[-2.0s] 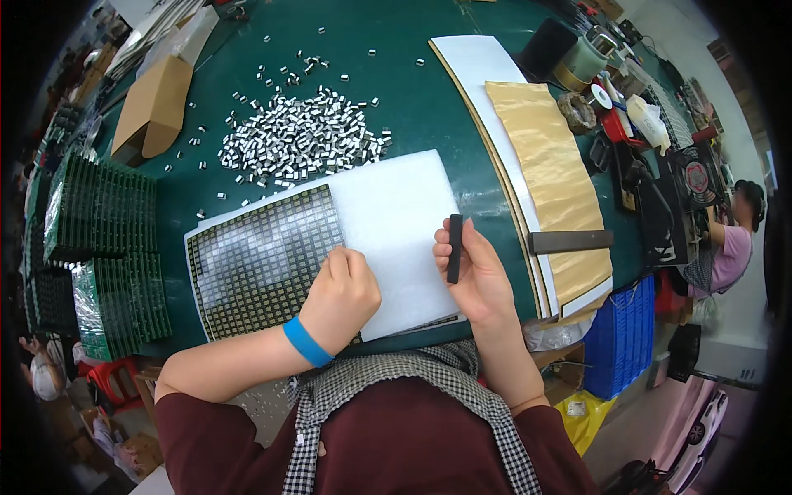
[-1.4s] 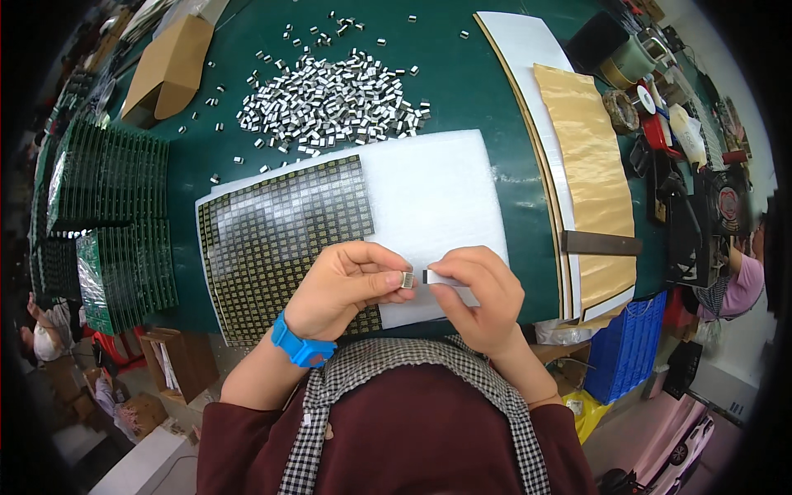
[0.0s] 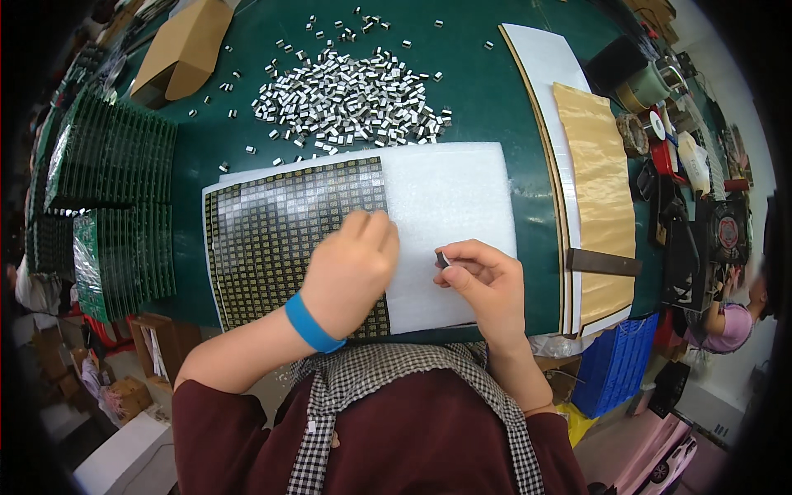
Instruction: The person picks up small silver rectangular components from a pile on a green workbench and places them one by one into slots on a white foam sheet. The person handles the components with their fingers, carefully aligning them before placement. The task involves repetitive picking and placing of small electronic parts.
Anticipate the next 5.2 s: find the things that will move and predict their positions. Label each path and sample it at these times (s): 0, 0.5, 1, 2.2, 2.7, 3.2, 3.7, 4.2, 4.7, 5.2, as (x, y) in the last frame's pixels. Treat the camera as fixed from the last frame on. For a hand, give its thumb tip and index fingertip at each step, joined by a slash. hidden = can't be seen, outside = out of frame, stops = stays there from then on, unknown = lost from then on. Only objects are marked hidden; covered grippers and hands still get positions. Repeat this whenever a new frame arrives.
black foam strip with white backing: (443, 260) (455, 274) (449, 282) (455, 274) (460, 272) (453, 276) (439, 275) (448, 261) (447, 264) (448, 273)
small black and gold sticker: hidden (411, 263) (426, 277) hidden hidden hidden hidden hidden hidden hidden
left hand: (375, 261)/(386, 233) (405, 263)/(405, 250) (415, 273)/(420, 265) (358, 189)/(370, 158) (388, 242)/(397, 216) (416, 263)/(423, 258) (424, 276)/(428, 263) (367, 191)/(382, 164) (378, 245)/(383, 233) (420, 263)/(426, 257)
right hand: (441, 273)/(438, 255) (440, 279)/(448, 261) (433, 287)/(441, 268) (451, 268)/(445, 256) (462, 262)/(451, 246) (439, 284)/(448, 264) (435, 283)/(444, 267) (447, 273)/(446, 256) (445, 276)/(449, 253) (437, 278)/(447, 264)

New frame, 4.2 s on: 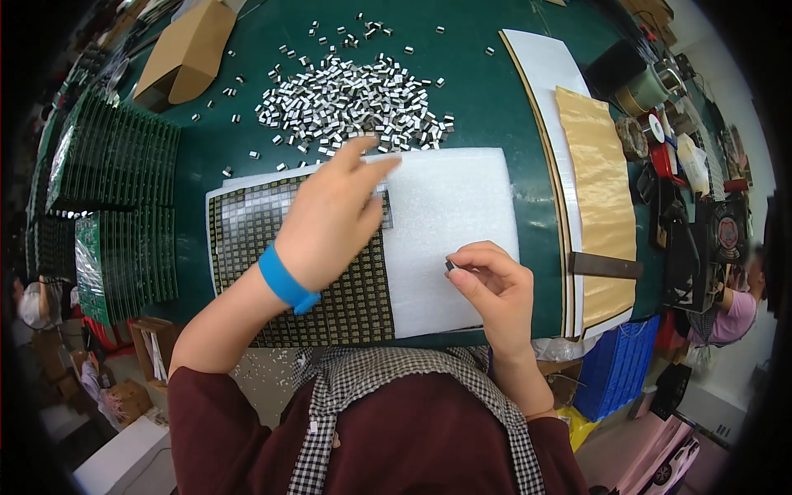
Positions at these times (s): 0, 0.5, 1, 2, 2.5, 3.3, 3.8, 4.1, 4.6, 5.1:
black foam strip with white backing: (452, 265) (451, 269) (452, 277) (451, 278) (443, 283) (459, 270) (446, 276) (439, 274) (442, 270) (458, 262)
small black and gold sticker: hidden hidden hidden hidden hidden (416, 236) (430, 272) (431, 266) hidden hidden
left hand: (371, 196)/(386, 169) (382, 250)/(387, 238) (425, 268)/(430, 261) (427, 270)/(431, 264) (416, 278)/(428, 263) (407, 244)/(412, 222) (422, 265)/(429, 244) (426, 273)/(435, 243) (374, 220)/(392, 192) (382, 219)/(412, 178)
right hand: (451, 277)/(450, 260) (449, 280)/(452, 257) (441, 282)/(451, 268) (441, 284)/(449, 267) (435, 288)/(440, 269) (452, 277)/(467, 238) (438, 282)/(451, 246) (438, 279)/(441, 253) (438, 281)/(448, 249) (455, 271)/(471, 236)

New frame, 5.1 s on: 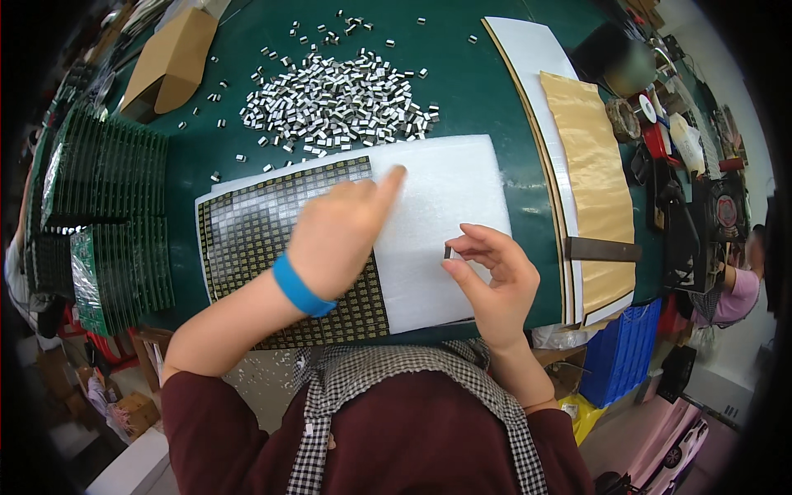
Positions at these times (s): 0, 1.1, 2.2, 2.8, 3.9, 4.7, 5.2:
black foam strip with white backing: (449, 252) (449, 272) (440, 257) (433, 258) (444, 244) (437, 253) (445, 246)
small black and gold sticker: hidden hidden hidden hidden (390, 192) (425, 251) hidden
left hand: (370, 214)/(397, 170) (358, 192)/(371, 165) (417, 245)/(419, 216) (422, 258)/(423, 219) (381, 205)/(392, 171) (416, 244)/(426, 220) (424, 250)/(432, 219)
right hand: (446, 262)/(461, 225) (444, 262)/(438, 244) (434, 263)/(446, 225) (435, 265)/(433, 234) (443, 256)/(449, 223) (436, 261)/(446, 227) (447, 261)/(454, 232)

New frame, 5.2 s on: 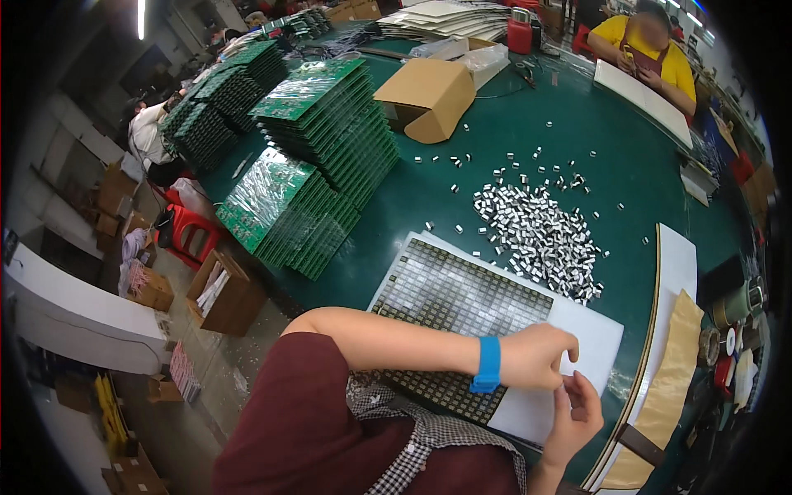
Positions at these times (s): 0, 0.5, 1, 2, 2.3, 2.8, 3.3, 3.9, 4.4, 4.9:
black foam strip with white backing: (566, 380) (569, 379) (567, 377) (548, 387) (562, 376) (559, 376) (561, 382) (559, 382) (561, 379) (563, 377)
left hand: (554, 376)/(569, 359) (536, 318)/(546, 308) (542, 324)/(545, 322) (542, 376)/(551, 371) (552, 285)/(567, 277) (539, 316)/(537, 314) (557, 364)/(560, 361) (554, 370)/(555, 369) (544, 377)/(558, 370) (538, 303)/(543, 297)

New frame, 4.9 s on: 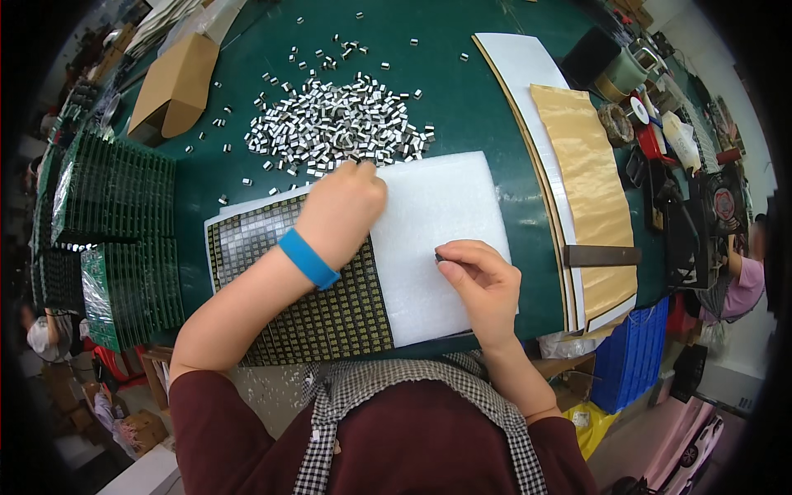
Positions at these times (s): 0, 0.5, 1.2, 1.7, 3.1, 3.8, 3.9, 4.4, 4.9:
black foam strip with white backing: (439, 257) (436, 263) (426, 268) (436, 261) (442, 278) hidden hidden hidden hidden
small black and gold sticker: hidden (409, 258) (423, 265) hidden hidden hidden hidden hidden hidden
left hand: (364, 199)/(366, 190) (406, 249)/(415, 222) (418, 261)/(422, 229) (369, 184)/(372, 155) (430, 268)/(439, 244) (432, 172)/(466, 146) (536, 240)/(574, 222) (595, 319)/(614, 296) (605, 306)/(620, 298)
right hand: (440, 268)/(441, 252) (440, 272)/(448, 241) (432, 272)/(436, 248) (436, 269)/(440, 243) (433, 283)/(459, 248) (609, 337)/(601, 330) (618, 319)/(609, 309) (624, 305)/(606, 298) (621, 307)/(608, 300)

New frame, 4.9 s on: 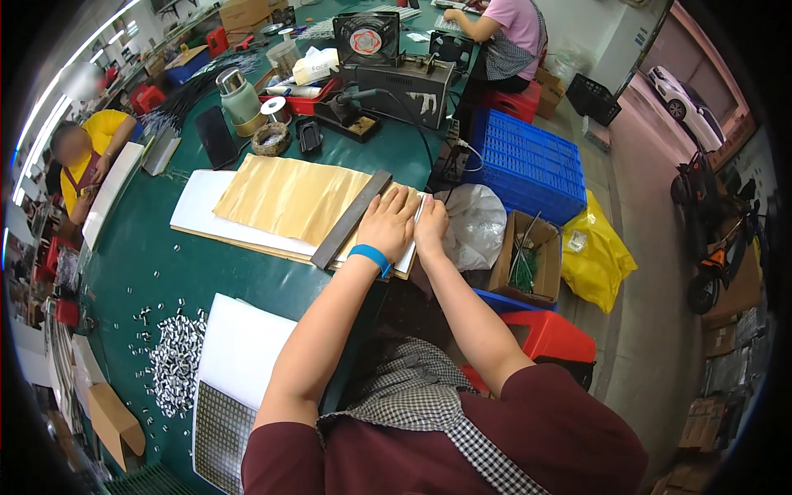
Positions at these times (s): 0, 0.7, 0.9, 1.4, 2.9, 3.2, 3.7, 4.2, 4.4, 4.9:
black foam strip with white backing: (421, 208) (422, 210) (421, 215) (421, 217) (370, 261) (273, 311) (233, 339) (227, 364) (231, 371) (231, 373)
small black and gold sticker: hidden hidden hidden hidden hidden hidden hidden (224, 373) (239, 376) (241, 376)
left hand: (411, 218)/(415, 195) (412, 220)/(418, 195) (410, 223)/(417, 197) (411, 221)/(416, 197) (293, 277)/(288, 249) (206, 388)/(202, 379) (217, 385)/(216, 387) (217, 378)/(220, 366) (233, 382)/(234, 371) (234, 382)/(236, 372)
right hand: (430, 194)/(423, 203) (436, 191)/(419, 198) (436, 196)/(418, 197) (433, 200)/(427, 211) (379, 221)/(365, 234) (273, 269)/(266, 288) (234, 303)/(234, 322) (245, 365)/(234, 351) (248, 375)/(234, 363) (248, 380)/(235, 366)

